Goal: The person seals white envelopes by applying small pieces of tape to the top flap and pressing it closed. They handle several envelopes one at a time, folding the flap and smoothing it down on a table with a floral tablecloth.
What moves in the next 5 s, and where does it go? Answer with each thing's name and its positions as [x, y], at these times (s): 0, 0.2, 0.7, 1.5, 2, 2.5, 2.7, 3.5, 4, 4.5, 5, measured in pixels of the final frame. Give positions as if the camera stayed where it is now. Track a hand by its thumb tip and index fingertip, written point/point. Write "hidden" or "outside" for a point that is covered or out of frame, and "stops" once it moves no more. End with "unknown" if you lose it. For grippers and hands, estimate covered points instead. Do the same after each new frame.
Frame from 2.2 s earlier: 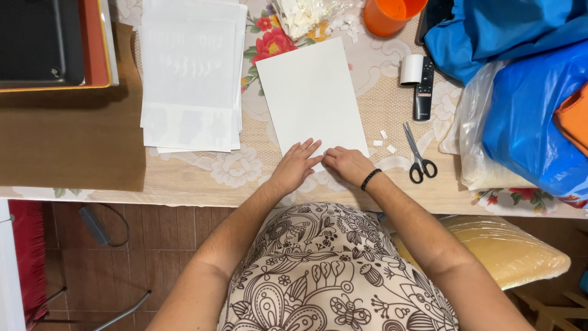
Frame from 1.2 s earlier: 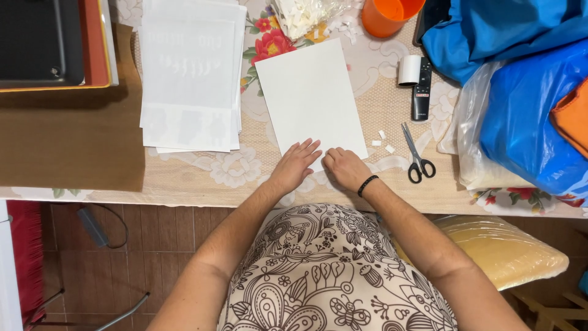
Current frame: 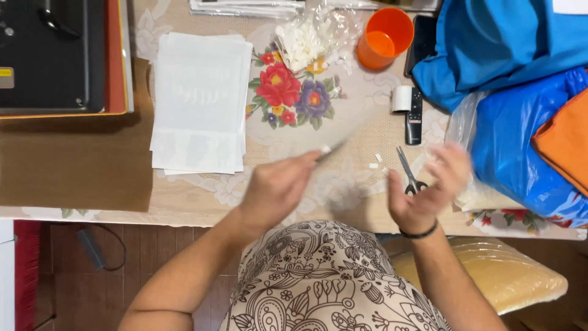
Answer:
paper sheet with purple cartoon print and white back: [354, 138] [345, 118] [329, 159] [330, 162] [327, 162] [331, 163] [329, 164] [330, 160] [319, 159] [313, 170] [311, 169]
stiff glossy white blank panel: [354, 138] hidden hidden hidden hidden hidden hidden hidden [331, 163] stops
small piece of white tape: [325, 149] [257, 109] [272, 156] [269, 158] [271, 157] [272, 156] [270, 159] [273, 152] [279, 145] [288, 134] [289, 136]
left hand: [308, 169]/[321, 161] [262, 132]/[260, 120] [275, 167]/[272, 162] [269, 163]/[273, 154] [273, 175]/[265, 170] [273, 173]/[266, 169] [272, 173]/[268, 170] [277, 159]/[274, 159] [278, 154]/[275, 149] [283, 144]/[290, 138] [288, 143]/[292, 136]
right hand: [389, 167]/[426, 162] [412, 161]/[443, 148] [332, 196]/[341, 174] [289, 185]/[279, 161] [366, 136]/[385, 124] [365, 189]/[383, 180] [366, 189]/[383, 179] [366, 188]/[376, 180] [309, 147]/[305, 136] [291, 136]/[293, 130] [296, 134]/[297, 132]

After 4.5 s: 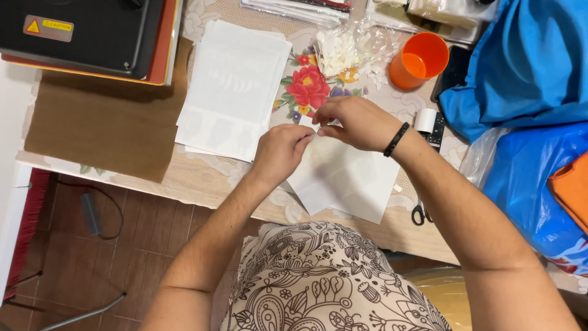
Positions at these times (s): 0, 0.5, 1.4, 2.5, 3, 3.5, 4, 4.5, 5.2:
paper sheet with purple cartoon print and white back: [333, 167] [331, 166] [330, 164] [271, 93] [226, 92] [144, 46] [211, 90] [239, 51] [239, 51]
white paper sheet with faint round print: hidden outside outside outside outside outside [564, 107] [343, 193] [340, 174]
small piece of white tape: [315, 129] [317, 130] [325, 140] [519, 98] hidden hidden hidden hidden hidden
left hand: [309, 137]/[315, 133] [314, 137]/[319, 132] [315, 141]/[320, 138] [227, 122]/[224, 122] [196, 121]/[170, 102] [85, 117]/[51, 124] [190, 110]/[161, 101] [237, 166]/[232, 162] [286, 150]/[283, 135]
right hand: [318, 131]/[320, 126] [324, 130]/[325, 128] [328, 142]/[341, 146] [476, 120]/[515, 106] outside unknown

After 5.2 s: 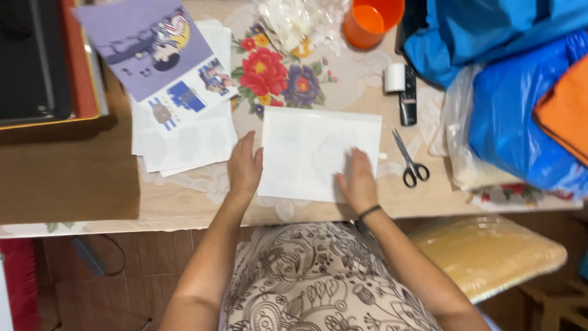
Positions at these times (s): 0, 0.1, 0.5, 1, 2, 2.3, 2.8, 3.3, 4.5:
paper sheet with purple cartoon print and white back: [158, 60] [158, 60] [177, 62] [185, 62] [190, 101] stops
stiff glossy white blank panel: [323, 114] [323, 114] [323, 114] [323, 114] [337, 120] [343, 120] [340, 124] [340, 123] [345, 135]
left hand: [258, 148]/[251, 134] [243, 134]/[230, 114] [243, 110]/[221, 88] [143, 128]/[138, 129] [279, 152]/[259, 148] [277, 150]/[265, 149] [277, 147]/[269, 144] [254, 143]/[251, 135] [243, 144]/[242, 141]
right hand: [339, 176]/[353, 152] [358, 180]/[372, 156] [358, 173]/[373, 149] [384, 168]/[407, 150] [372, 161]/[396, 146] [371, 162]/[394, 146] [370, 161]/[393, 146] [383, 146]/[403, 126] [413, 137]/[434, 124]

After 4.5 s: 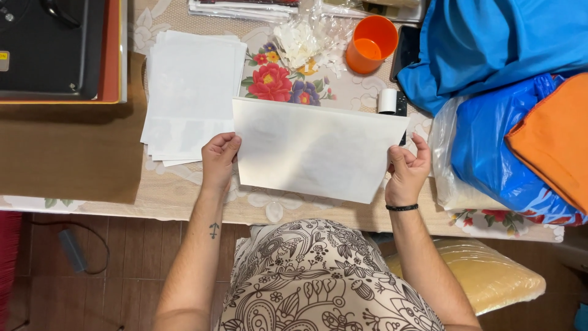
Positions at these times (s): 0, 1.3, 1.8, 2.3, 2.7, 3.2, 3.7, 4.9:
paper sheet with purple cartoon print and white back: [193, 96] [193, 96] [193, 96] [193, 96] [193, 96] [193, 93] [188, 92] outside
white paper sheet with faint round print: [314, 153] [319, 166] stops
small piece of white tape: hidden hidden hidden hidden hidden hidden [250, 126] outside
left hand: [238, 138]/[237, 136] [239, 141]/[215, 121] [237, 155]/[222, 135] [175, 138]/[151, 126] [171, 145]/[151, 125] [231, 162]/[228, 140] [229, 151]/[229, 145] [310, 166]/[318, 160]
right hand: [394, 147]/[414, 138] [377, 160]/[398, 155] [369, 161]/[392, 151] [249, 116]/[254, 94] [243, 102]/[255, 84] [243, 125]/[251, 102] [246, 148]/[254, 128] outside

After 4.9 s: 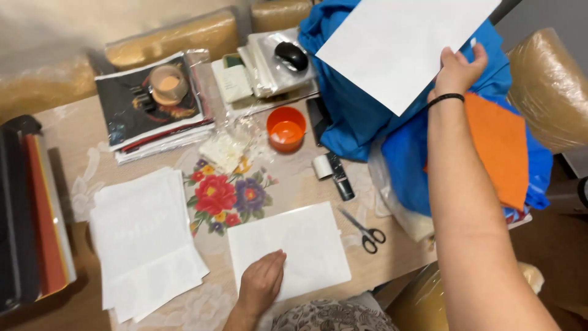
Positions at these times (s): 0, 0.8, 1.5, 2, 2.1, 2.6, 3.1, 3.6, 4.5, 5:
paper sheet with purple cartoon print and white back: [409, 32] [351, 174] stops
white paper sheet with faint round print: [289, 253] [293, 252] [293, 249] [280, 234] [284, 217] [265, 203] [266, 201] [254, 179] [250, 176] [252, 171]
left hand: [279, 264]/[284, 255] [243, 276]/[231, 272] [248, 268]/[243, 265] [231, 228]/[231, 211] [209, 219]/[204, 200] [207, 226]/[201, 225] [208, 220]/[203, 216] [189, 147]/[188, 137] [185, 143]/[178, 134] [185, 142]/[169, 121]
right hand: [448, 49]/[476, 44] [336, 243]/[351, 217] [337, 249]/[354, 222] [315, 202]/[316, 169] [324, 191]/[329, 163] [328, 185]/[341, 156] [334, 176]/[345, 152] [295, 109]/[301, 89] [290, 107]/[301, 74] [294, 107]/[306, 74]

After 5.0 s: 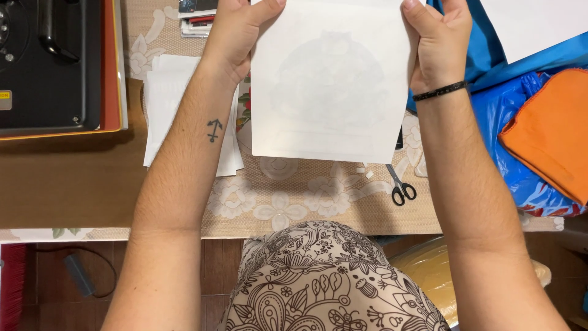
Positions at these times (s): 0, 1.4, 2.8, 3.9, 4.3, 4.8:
white paper sheet with faint round print: [333, 64] [343, 38] [339, 74] [322, 130] stops
small piece of white tape: hidden hidden hidden [389, 64] [377, 62] [380, 59]
left hand: [284, 1]/outside [283, 36]/[278, 27] [296, 52]/[288, 32] [300, 100]/[298, 67] [297, 97]/[296, 67] [301, 95]/[302, 65]
right hand: [405, 4]/outside [413, 50]/[447, 22] [403, 85]/[437, 60] [385, 78]/[393, 74] [376, 77]/[391, 65] [374, 75]/[392, 65]

